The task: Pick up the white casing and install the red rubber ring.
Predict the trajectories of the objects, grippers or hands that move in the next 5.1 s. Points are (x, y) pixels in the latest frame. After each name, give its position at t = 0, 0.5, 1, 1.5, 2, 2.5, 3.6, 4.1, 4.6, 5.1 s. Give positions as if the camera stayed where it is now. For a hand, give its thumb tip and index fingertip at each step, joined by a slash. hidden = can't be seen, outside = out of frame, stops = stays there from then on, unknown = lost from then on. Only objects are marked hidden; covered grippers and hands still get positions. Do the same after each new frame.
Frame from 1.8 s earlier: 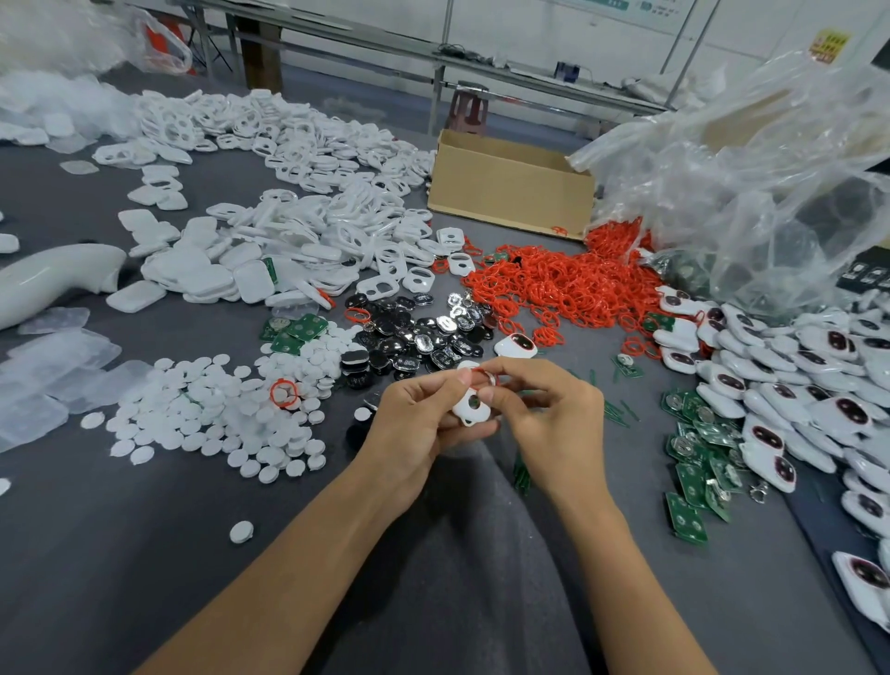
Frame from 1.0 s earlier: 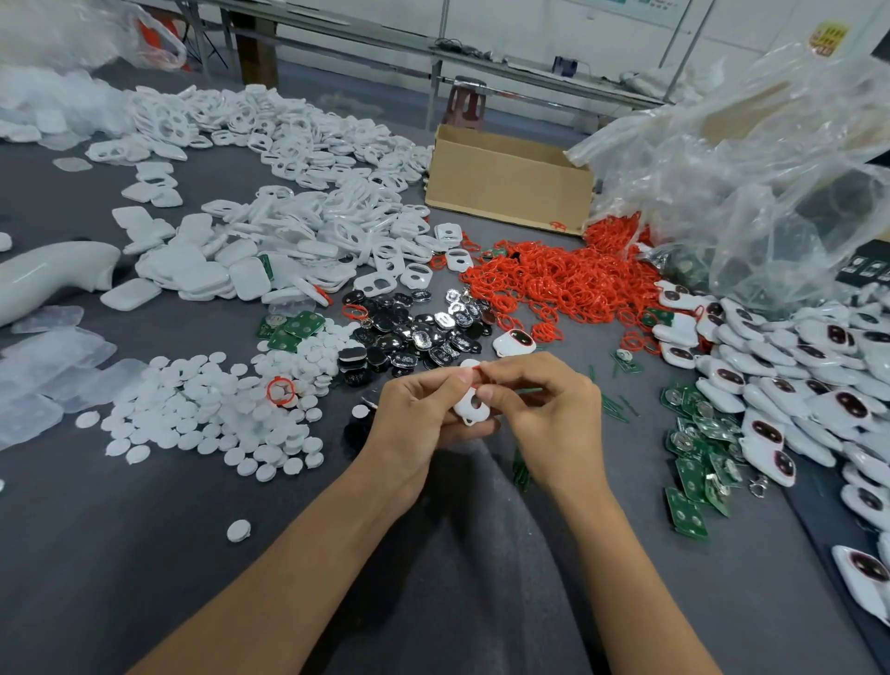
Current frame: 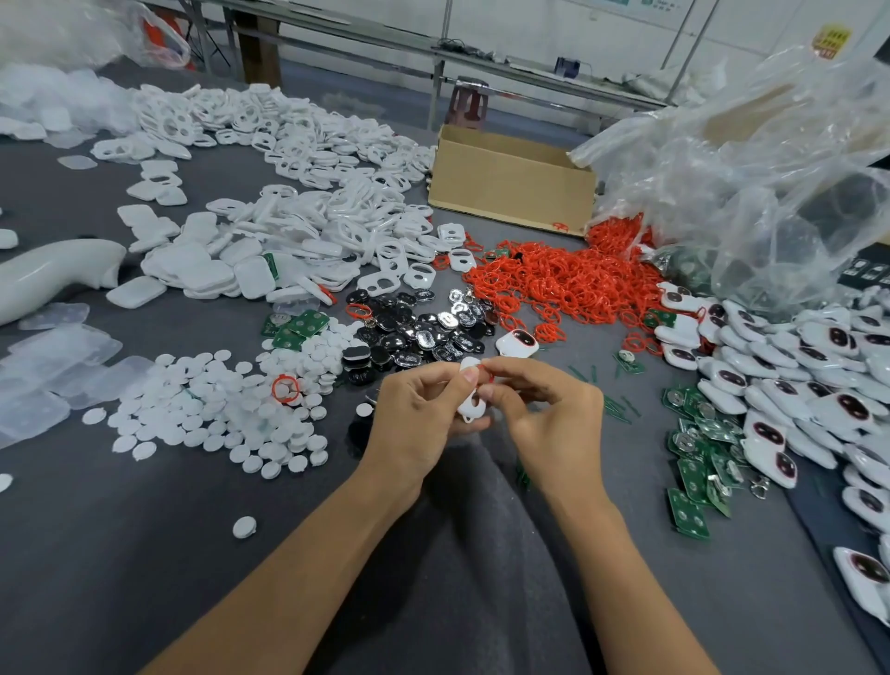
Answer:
white casing with openings: (470, 391) (472, 397) (471, 394) (471, 391) (476, 389) (473, 391) (480, 385) (482, 386) (409, 347) (430, 360)
red rubber ring: (483, 377) (476, 382) (478, 377) (485, 374) (486, 371) (483, 375) (483, 367) (485, 371) (408, 334) (433, 349)
left hand: (474, 369)/(489, 374) (470, 375)/(494, 372) (472, 374)/(489, 364) (475, 368)/(491, 359) (474, 366)/(498, 356) (475, 369)/(494, 360) (473, 367)/(496, 353) (485, 372)/(504, 360) (397, 329)/(421, 327) (422, 341)/(441, 332)
right hand: (488, 387)/(479, 363) (485, 386)/(477, 367) (488, 388)/(480, 371) (479, 385)/(477, 356) (487, 381)/(482, 355) (485, 384)/(479, 357) (490, 373)/(473, 351) (492, 371)/(474, 359) (479, 398)/(461, 365) (484, 392)/(483, 374)

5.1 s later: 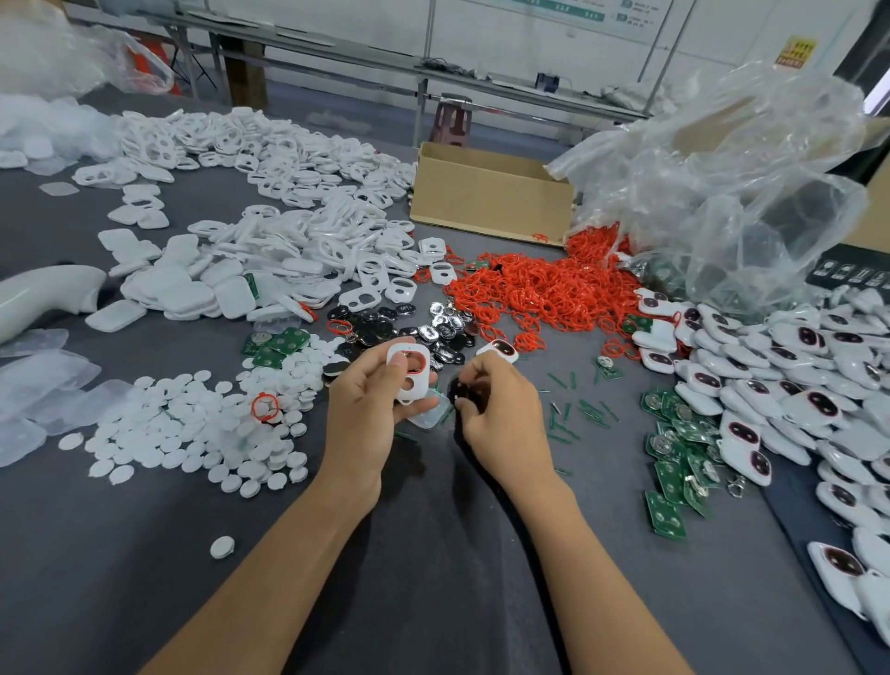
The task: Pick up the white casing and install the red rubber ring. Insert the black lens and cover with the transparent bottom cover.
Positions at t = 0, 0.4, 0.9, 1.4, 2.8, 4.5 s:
white casing with openings: (409, 373) (438, 391) (434, 395) (449, 396) (458, 396) (463, 435)
red rubber ring: (412, 362) (440, 386) (434, 388) (449, 386) (460, 382) hidden
black oval lens: (463, 392) (461, 380) (438, 389) (449, 386) (460, 382) hidden
left hand: (400, 355)/(419, 345) (437, 379)/(455, 362) (435, 384)/(452, 371) (438, 389)/(447, 368) (446, 383)/(447, 364) (442, 420)/(450, 399)
right hand: (465, 403)/(462, 385) (463, 384)/(468, 344) (446, 378)/(453, 374) (457, 383)/(458, 367) (468, 377)/(474, 348) (372, 374)/(353, 367)

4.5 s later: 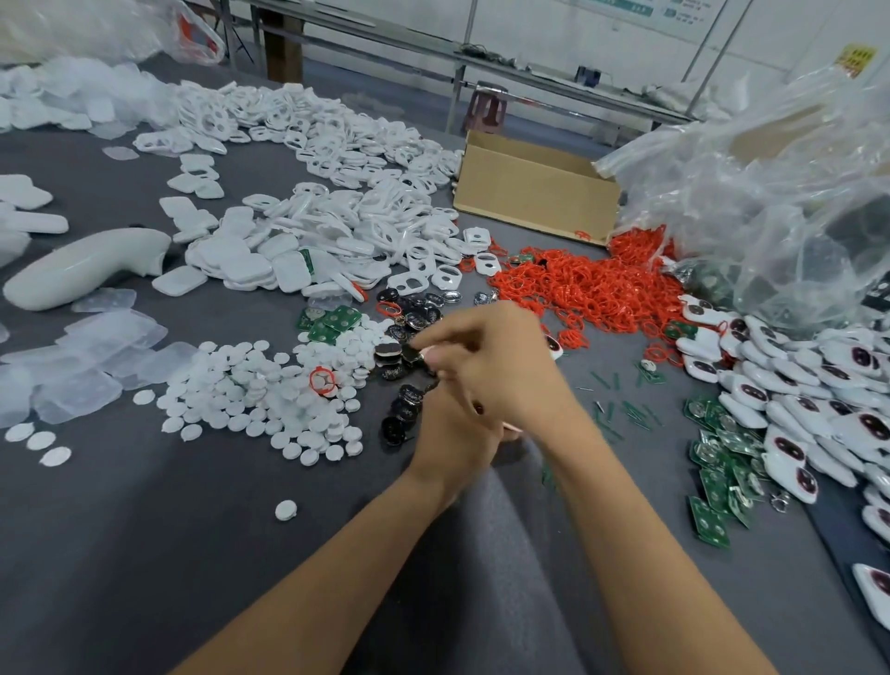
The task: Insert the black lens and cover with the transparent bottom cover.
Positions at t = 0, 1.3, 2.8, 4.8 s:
white casing with openings: (509, 426) (496, 389) (497, 393) hidden
small white round button: (428, 353) (507, 391) (507, 394) hidden
left hand: (489, 409)/(497, 389) (491, 388)/(511, 377) (496, 400)/(502, 381) unknown
right hand: (431, 357)/(414, 349) (518, 399)/(511, 393) (662, 412)/(641, 374) (327, 282)/(368, 279)

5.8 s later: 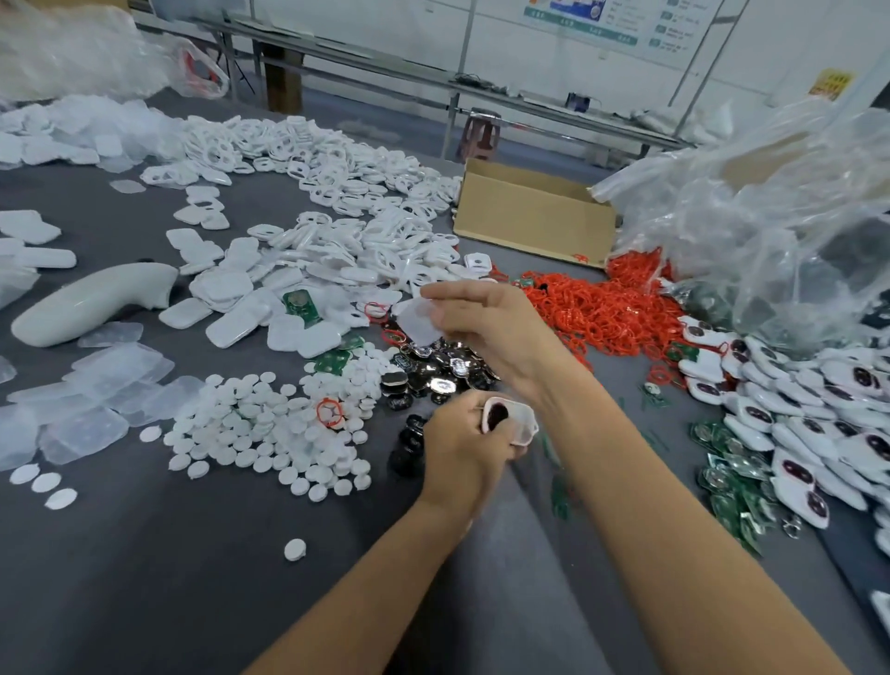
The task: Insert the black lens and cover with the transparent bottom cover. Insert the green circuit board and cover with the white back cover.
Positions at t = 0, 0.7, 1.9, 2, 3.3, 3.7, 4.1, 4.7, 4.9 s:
white casing with openings: (510, 420) (501, 415) (494, 406) stops
black oval lens: (498, 415) (487, 412) (486, 404) (487, 404) (480, 406) stops
transparent bottom cover: (419, 320) (520, 387) (494, 403) stops
green circuit board: hidden hidden hidden hidden (696, 456) (546, 389) (531, 397) (584, 414) (635, 418)
left hand: (523, 421)/(521, 405) (502, 419)/(508, 404) (501, 426)/(512, 398) (500, 423)/(513, 399) (509, 404)/(507, 396) (505, 425)/(505, 398) (507, 425)/(507, 398) (500, 422)/(499, 397) (500, 420)/(500, 397)
right hand: (428, 320)/(421, 297) (539, 397)/(537, 382) (526, 425)/(500, 411) (535, 425)/(504, 406) (676, 462)/(689, 443) (544, 405)/(542, 363) (535, 410)/(536, 373) (594, 401)/(601, 381) (628, 400)/(635, 380)

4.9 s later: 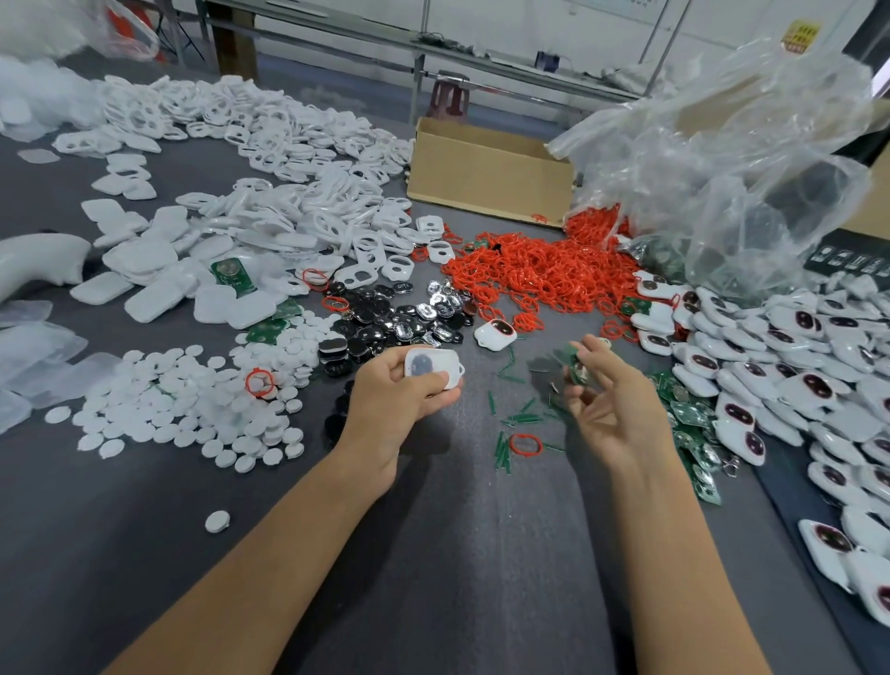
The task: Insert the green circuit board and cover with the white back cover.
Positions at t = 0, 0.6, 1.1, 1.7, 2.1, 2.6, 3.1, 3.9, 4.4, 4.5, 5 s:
white casing with openings: (434, 367) (435, 368) (434, 367) (433, 368) (436, 369) (440, 373) stops
black oval lens: (421, 365) (422, 365) (422, 364) (422, 365) (424, 366) (432, 371) (442, 374) hidden hidden hidden hidden
transparent bottom cover: (431, 366) (432, 365) (431, 364) (430, 365) (434, 367) (436, 371) (447, 375) hidden hidden hidden hidden
green circuit board: (578, 370) (602, 364) (577, 364) (565, 359) (547, 341) (467, 355) (466, 361) (455, 373) stops
left hand: (442, 380)/(443, 357) (445, 380)/(442, 357) (444, 380)/(443, 357) (445, 382)/(441, 357) (448, 383)/(444, 357) (450, 395)/(455, 359) (460, 402)/(463, 359) stops
right hand: (572, 353)/(579, 333) (603, 348)/(600, 347) (578, 370)/(586, 375) (577, 368)/(591, 360) (525, 352)/(529, 339) (460, 374)/(467, 331) (478, 347)/(475, 356) (461, 379)/(466, 367) stops

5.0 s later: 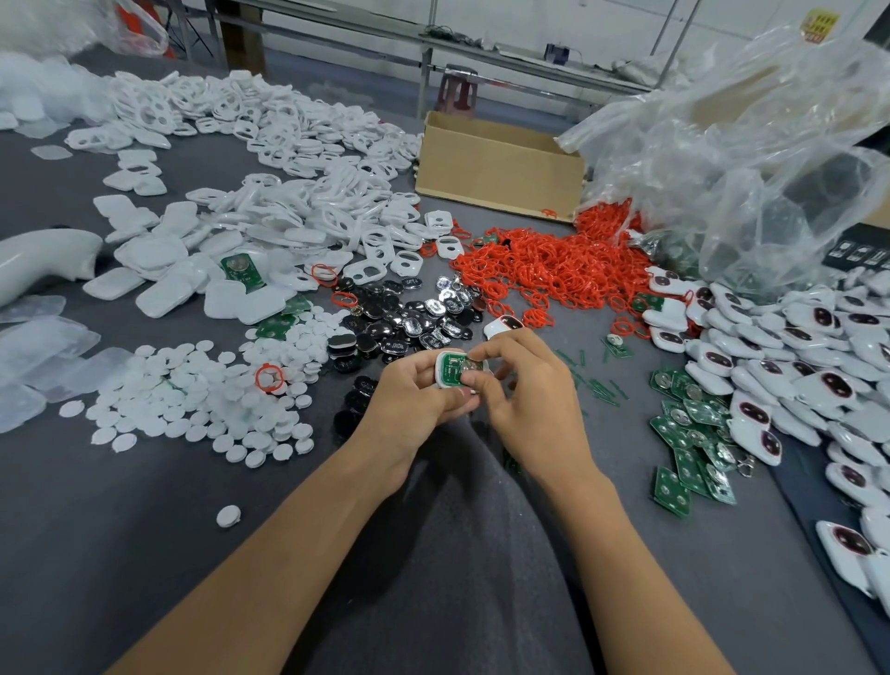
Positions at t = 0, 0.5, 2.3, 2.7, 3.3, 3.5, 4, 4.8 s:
white back cover: hidden hidden hidden (279, 277) (458, 349) (481, 356) (486, 359) (465, 372)
left hand: (468, 397)/(473, 357) (468, 376)/(475, 355) unknown
right hand: (467, 372)/(471, 360) (472, 371)/(468, 358) (264, 297)/(250, 279) (281, 278)/(253, 264) (458, 342)/(454, 319) (481, 352)/(480, 322) (499, 355)/(498, 343) (474, 369)/(472, 353)

